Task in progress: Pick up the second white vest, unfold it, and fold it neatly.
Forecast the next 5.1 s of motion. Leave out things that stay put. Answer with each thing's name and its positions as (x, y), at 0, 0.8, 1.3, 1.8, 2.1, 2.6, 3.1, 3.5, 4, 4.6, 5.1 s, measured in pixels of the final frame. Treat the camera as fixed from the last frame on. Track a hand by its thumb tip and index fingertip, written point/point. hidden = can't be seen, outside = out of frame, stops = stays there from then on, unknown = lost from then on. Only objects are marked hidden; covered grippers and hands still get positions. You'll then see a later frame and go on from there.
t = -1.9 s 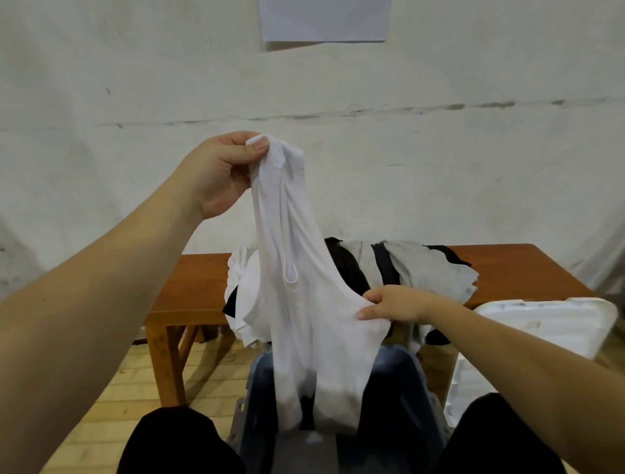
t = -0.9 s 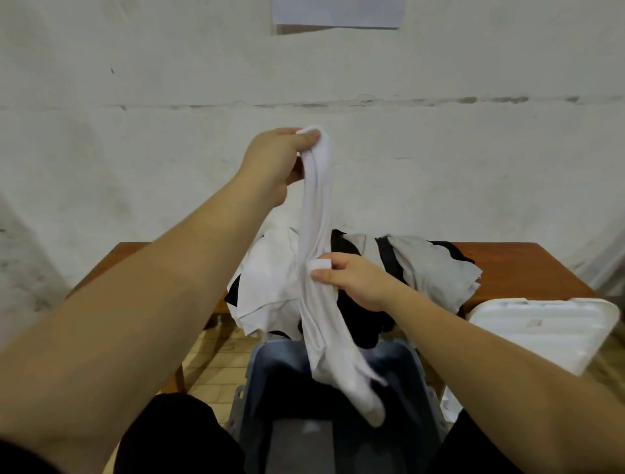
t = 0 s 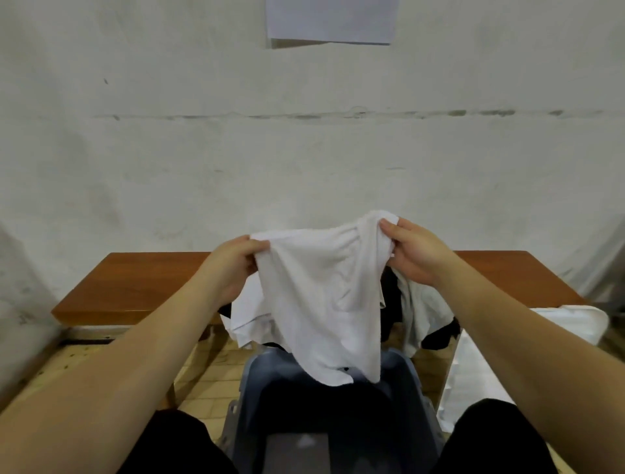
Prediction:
white vest: (330, 291) (326, 287) (323, 302) (331, 283) (327, 273) (334, 338) (354, 277) (345, 287) (347, 255) (313, 280) (331, 272)
left hand: (269, 244)/(270, 245) (199, 205)/(202, 204) (214, 237)/(220, 223) (207, 216)/(204, 227) (201, 204)/(213, 204) (293, 154)/(300, 165) (362, 156)/(364, 162) (350, 170)/(334, 158) (299, 262)/(294, 262) (279, 210)/(288, 210) (274, 204)/(283, 204)
right hand: (383, 222)/(369, 222) (445, 223)/(442, 226) (439, 248)/(430, 236) (449, 223)/(451, 231) (453, 208)/(438, 209) (379, 166)/(372, 177) (345, 172)/(341, 175) (334, 185)/(349, 181) (355, 164)/(371, 167) (389, 238)/(389, 237) (389, 206)/(389, 208)

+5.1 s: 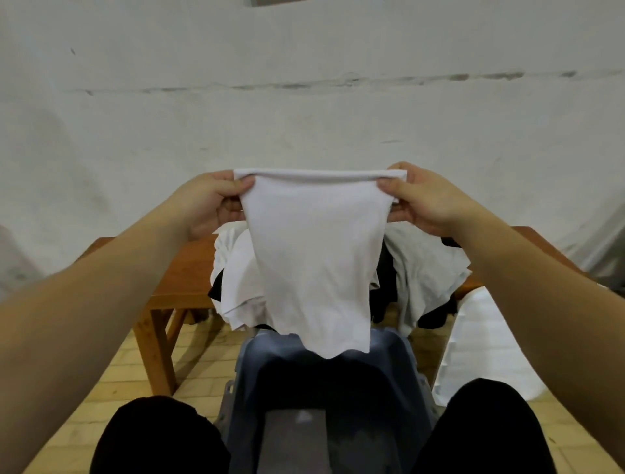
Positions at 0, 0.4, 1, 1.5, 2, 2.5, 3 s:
white vest: (317, 254) (340, 225) (343, 237) (339, 267) (343, 268) (349, 267) (356, 296)
left hand: (254, 182)/(264, 182) (286, 152)/(295, 153) (302, 191)/(308, 187) (288, 295)/(298, 295) (314, 274)/(306, 280) (317, 270)/(317, 267) (322, 310)/(326, 312)
right hand: (378, 182)/(379, 184) (399, 152)/(391, 152) (390, 187)/(384, 190) (379, 311)/(369, 308) (374, 289)/(373, 293) (379, 279)/(367, 281) (392, 317)/(380, 314)

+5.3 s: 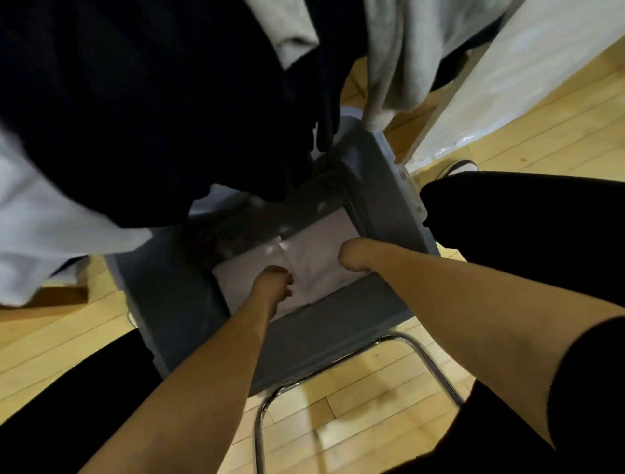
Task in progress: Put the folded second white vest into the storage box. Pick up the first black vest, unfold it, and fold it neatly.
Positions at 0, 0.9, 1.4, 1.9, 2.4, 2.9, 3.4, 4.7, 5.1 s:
white vest: (320, 256) (320, 304) stops
black vest: (176, 112) (175, 35) (199, 61) (198, 67) (193, 66) outside outside outside hidden
left hand: (290, 277)/(291, 275) (103, 215)/(107, 182) (69, 17)/(18, 5) outside unknown
right hand: (347, 260)/(349, 258) (243, 151)/(214, 99) outside outside outside unknown

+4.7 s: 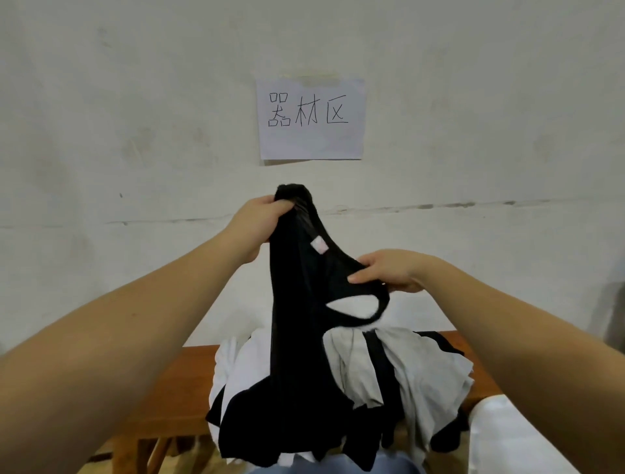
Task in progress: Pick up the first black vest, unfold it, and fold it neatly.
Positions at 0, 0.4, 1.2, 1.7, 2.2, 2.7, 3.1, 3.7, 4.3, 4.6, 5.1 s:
black vest: (301, 337) (289, 317) (291, 305) (296, 308) (303, 320) (300, 362) (295, 367) (288, 364) (304, 386) (308, 388) (325, 371)
left hand: (291, 203)/(297, 203) (256, 157)/(263, 165) (217, 116)/(226, 125) (224, 139)/(231, 134) (231, 182)/(239, 178) (299, 220)/(306, 216) (292, 220)/(296, 216) (240, 225)/(245, 221) (285, 230)/(289, 230) (292, 264)/(304, 280) (295, 365)/(297, 365)
right hand: (349, 280)/(343, 280) (375, 209)/(376, 212) (387, 145)/(382, 131) (377, 154)/(381, 158) (359, 168)/(358, 180) (301, 202)/(303, 212) (301, 339)/(300, 322) (350, 342)/(351, 350) (299, 326)/(289, 324) (320, 308)/(306, 306) (346, 283)/(329, 281)

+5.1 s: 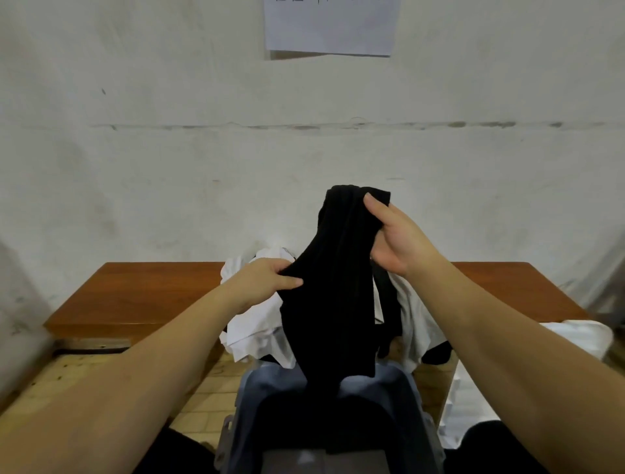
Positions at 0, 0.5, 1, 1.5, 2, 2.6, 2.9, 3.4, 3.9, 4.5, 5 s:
black vest: (332, 288) (310, 313) (326, 289) (320, 299) (317, 295) (321, 272) (331, 264) (326, 272) (327, 265) (345, 260) (325, 261)
left hand: (301, 281)/(303, 281) (242, 212)/(250, 218) (197, 189)/(199, 191) (179, 214)/(202, 215) (197, 210)/(200, 211) (190, 188)/(205, 188) (182, 140)/(206, 140) (333, 133)/(355, 124) (345, 147)/(327, 147) (280, 212)/(277, 220) (258, 195)/(262, 192)
right hand: (363, 198)/(343, 197) (411, 212)/(406, 215) (448, 212)/(442, 215) (465, 234)/(445, 222) (450, 247)/(441, 243) (456, 202)/(437, 203) (495, 153)/(478, 154) (346, 152)/(352, 144) (331, 164)/(345, 159) (377, 160)/(392, 162) (388, 184)/(391, 175)

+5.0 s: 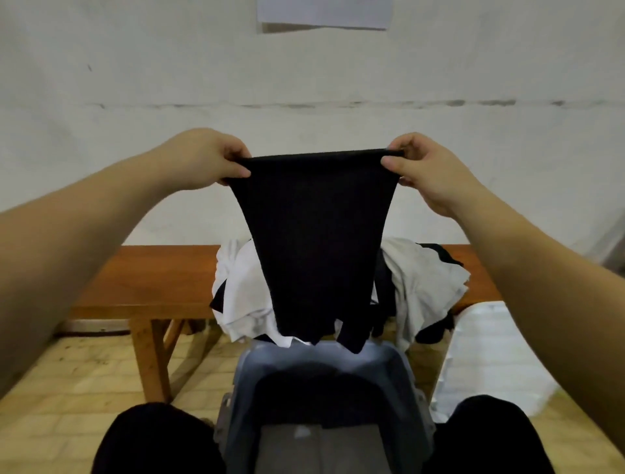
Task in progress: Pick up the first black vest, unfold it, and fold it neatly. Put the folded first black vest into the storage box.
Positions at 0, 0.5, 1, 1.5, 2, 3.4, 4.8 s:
black vest: (317, 239) (300, 240) (273, 239) (269, 239) (270, 279) (272, 282) (304, 445)
left hand: (248, 172)/(253, 170) (220, 172)/(223, 172) (205, 167)/(212, 168) (223, 172)/(225, 173) (228, 290)/(239, 283) (249, 280)/(249, 277) (263, 433)/(264, 432)
right hand: (381, 161)/(385, 151) (356, 183)/(366, 184) (336, 165)/(340, 168) (310, 171)/(310, 172) (325, 287)/(315, 279) (307, 286)/(317, 285) (343, 442)/(344, 452)

